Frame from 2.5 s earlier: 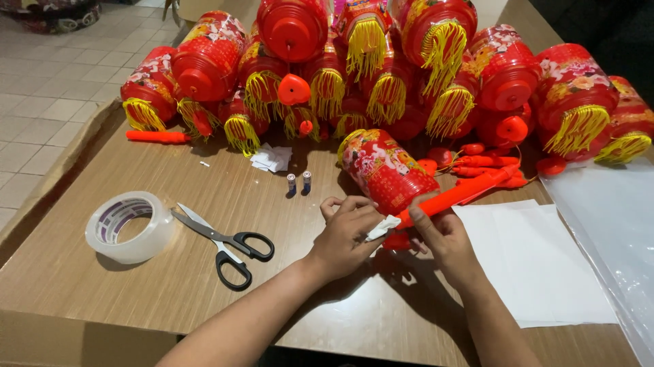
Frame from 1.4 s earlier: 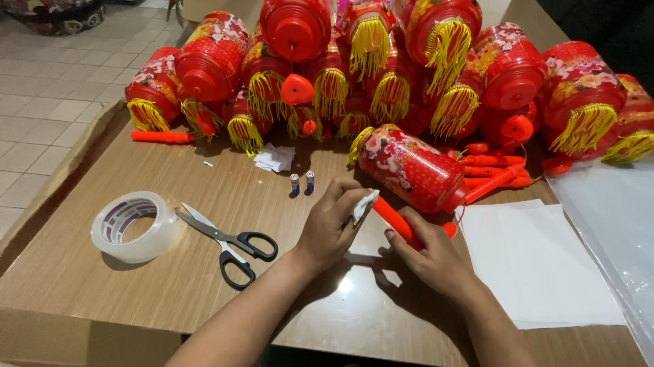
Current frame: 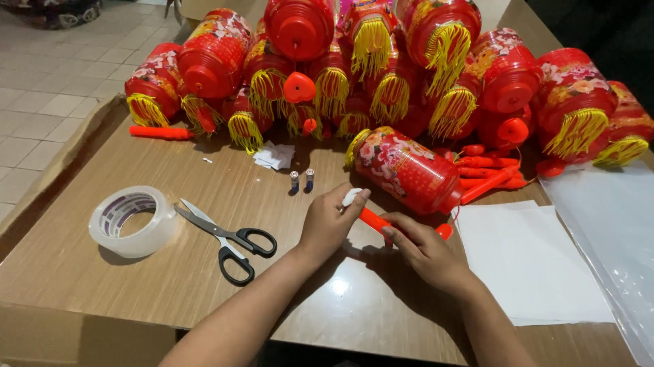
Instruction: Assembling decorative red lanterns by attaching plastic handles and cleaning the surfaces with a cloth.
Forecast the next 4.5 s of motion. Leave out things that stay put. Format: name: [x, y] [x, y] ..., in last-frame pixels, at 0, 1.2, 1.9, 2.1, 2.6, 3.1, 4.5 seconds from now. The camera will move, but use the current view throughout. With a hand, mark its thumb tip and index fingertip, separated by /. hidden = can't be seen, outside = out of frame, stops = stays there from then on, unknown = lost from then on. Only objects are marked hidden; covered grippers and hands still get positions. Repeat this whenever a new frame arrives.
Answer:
white cleaning cloth: [353, 197] [343, 181] [376, 197] [402, 221] [404, 215] [394, 209] [412, 230]
red floral lantern with yellow tassels: [405, 171] [405, 171] [396, 163] [389, 162] [401, 163] [402, 165] [387, 166]
red plastic stick handle: [376, 222] [317, 260] stops
red heart-shaped lantern pendant: [443, 231] [432, 242] [425, 215] [415, 221] [406, 232] [404, 230] [413, 248]
left hand: [370, 192]/[354, 214] [345, 192]/[348, 181] [371, 208]/[382, 182] [401, 234]/[411, 218] [399, 230]/[407, 219] [387, 223]/[395, 212] [402, 246]/[409, 238]
right hand: [386, 227]/[372, 217] [425, 223]/[436, 219] [424, 231]/[433, 189] [413, 238]/[416, 197] [447, 218]/[416, 203] [418, 234]/[412, 203] [422, 227]/[414, 208]

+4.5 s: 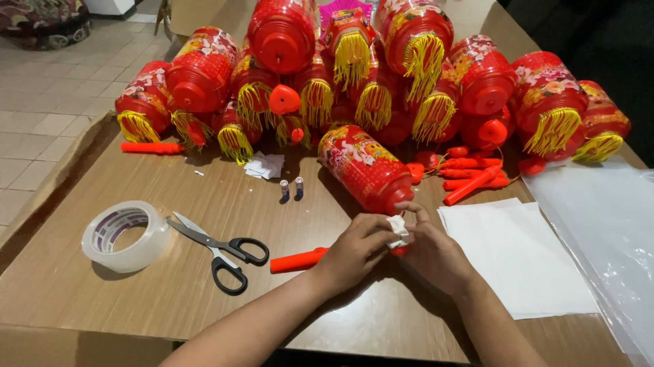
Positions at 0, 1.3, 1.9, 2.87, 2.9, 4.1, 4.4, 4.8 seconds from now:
white cleaning cloth: [398, 230] [374, 226] [389, 228] [390, 215] [393, 217] [386, 221] [392, 227] [388, 223]
red floral lantern with yellow tassels: [366, 169] [367, 168] [363, 173] [351, 163] [349, 164] [339, 167] [339, 166] [333, 169]
red heart-shaped lantern pendant: [400, 248] [392, 235] [389, 245] [402, 222] [400, 228] [397, 234] [399, 229] [388, 244]
left hand: [388, 246]/[395, 238] [373, 236]/[380, 222] [382, 234]/[391, 231] [376, 228]/[387, 217] [378, 231]/[390, 219] [376, 231]/[387, 224] [381, 243]/[391, 234] [380, 236]/[389, 227]
right hand: [407, 227]/[399, 209] [399, 244]/[407, 211] [390, 261]/[392, 227] [390, 240]/[393, 205] [390, 242]/[392, 206] [394, 254]/[397, 210] [388, 251]/[397, 209] [380, 263]/[387, 215]

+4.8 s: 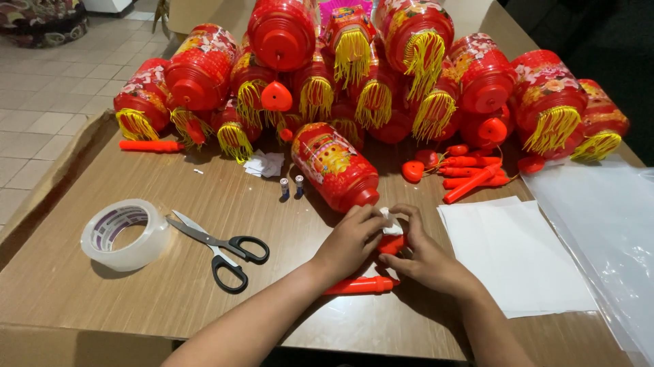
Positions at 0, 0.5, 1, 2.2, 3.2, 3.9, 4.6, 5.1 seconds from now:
white cleaning cloth: [389, 222] [339, 172] [347, 176] [361, 189] [392, 218] [396, 216] [391, 199] [393, 199]
red floral lantern with yellow tassels: [335, 168] [374, 190] [386, 178] [373, 217] [374, 207] [390, 214] [390, 206] [388, 207]
red heart-shaped lantern pendant: [391, 243] [433, 271] [437, 309] stops
left hand: [382, 235]/[391, 227] [335, 189]/[341, 175] [341, 192]/[344, 179] [357, 209]/[363, 198] [382, 235]/[387, 223] [385, 233]/[393, 222] [378, 217]/[389, 206] [379, 211]/[391, 205]
right hand: [382, 262]/[389, 214] [423, 284]/[429, 258] [389, 219]/[429, 168] [382, 274]/[405, 201] [388, 273]/[403, 204] [398, 249]/[403, 173] [385, 250]/[402, 178] [383, 250]/[405, 181]

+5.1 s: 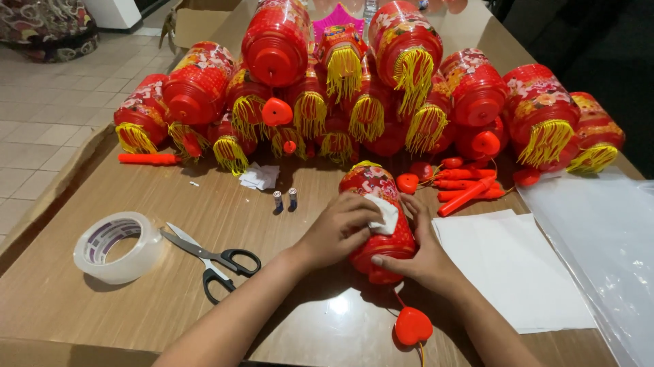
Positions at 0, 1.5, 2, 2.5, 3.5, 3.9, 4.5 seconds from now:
white cleaning cloth: [382, 214] [380, 210] [357, 189] [358, 187] [392, 221] [355, 185] [367, 193]
red floral lantern with yellow tassels: [377, 222] [376, 228] [375, 236] [373, 234] [376, 226] [369, 228] [374, 235]
left hand: [369, 226]/[380, 219] [370, 224]/[376, 217] [354, 206]/[358, 201] [352, 204]/[359, 197] [381, 236]/[391, 229] [347, 200]/[356, 193] [360, 210]/[369, 205]
right hand: [372, 265]/[395, 195] [377, 266]/[395, 198] [373, 285]/[388, 204] [375, 282]/[393, 202] [383, 271]/[391, 196] [376, 277]/[386, 199] [384, 282]/[387, 206]

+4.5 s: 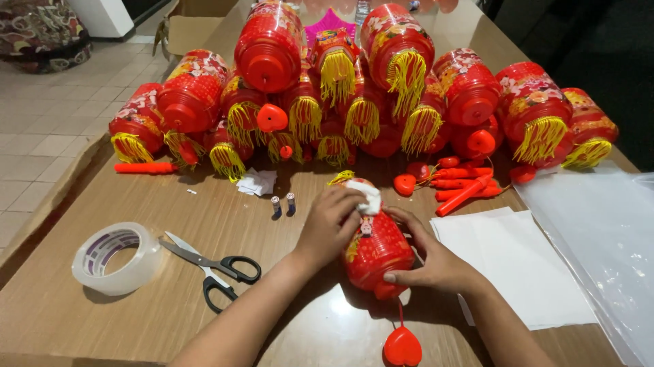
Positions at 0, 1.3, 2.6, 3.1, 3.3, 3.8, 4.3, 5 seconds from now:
white cleaning cloth: [365, 197] [359, 198] [339, 181] [355, 185] [325, 164] [381, 205] [352, 182] [383, 221]
red floral lantern with yellow tassels: [373, 239] [366, 229] [368, 236] [388, 250] [406, 224] [396, 225] [393, 238] [403, 300]
left hand: [358, 214]/[368, 208] [352, 210]/[358, 206] [331, 192]/[338, 184] [345, 199]/[354, 188] [316, 179]/[323, 168] [369, 228]/[380, 211] [346, 198]/[355, 187] [362, 221]/[374, 215]
right hand: [384, 286]/[386, 209] [383, 261]/[396, 206] [388, 276]/[394, 211] [401, 242]/[391, 216] [415, 254]/[415, 197] [396, 266]/[420, 191] [415, 265]/[401, 205] [440, 286]/[378, 261]

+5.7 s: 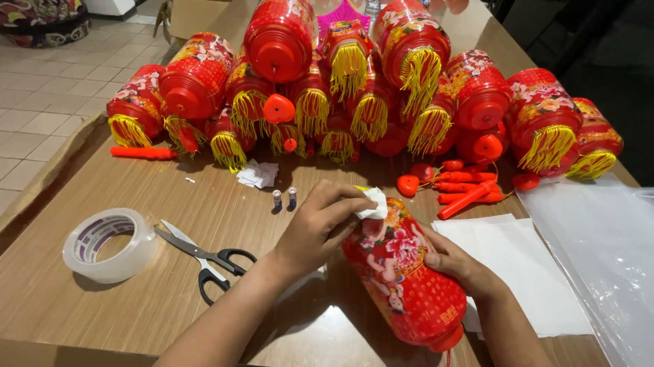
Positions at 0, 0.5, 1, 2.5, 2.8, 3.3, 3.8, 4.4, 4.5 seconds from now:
white cleaning cloth: [373, 204] [361, 188] [346, 191] [363, 196] [355, 189] [345, 194] [371, 241] [339, 186] [311, 168]
red floral lantern with yellow tassels: [403, 271] [406, 239] [399, 259] [397, 250] [399, 242] [400, 262] [400, 311] [405, 271] [403, 256]
left hand: [360, 223]/[373, 206] [353, 200]/[365, 191] [352, 197]/[363, 192] [353, 216]/[366, 204] [351, 200]/[361, 193] [350, 198]/[359, 196] [359, 240]/[368, 240] [332, 203]/[343, 197] [311, 181]/[320, 176]
right hand: [425, 260]/[391, 227] [423, 257]/[424, 189] [436, 278]/[411, 207] [418, 245]/[406, 206] [422, 253]/[416, 196] [437, 269]/[410, 207] [427, 295]/[380, 254] [438, 277]/[406, 216] [434, 292]/[408, 206]

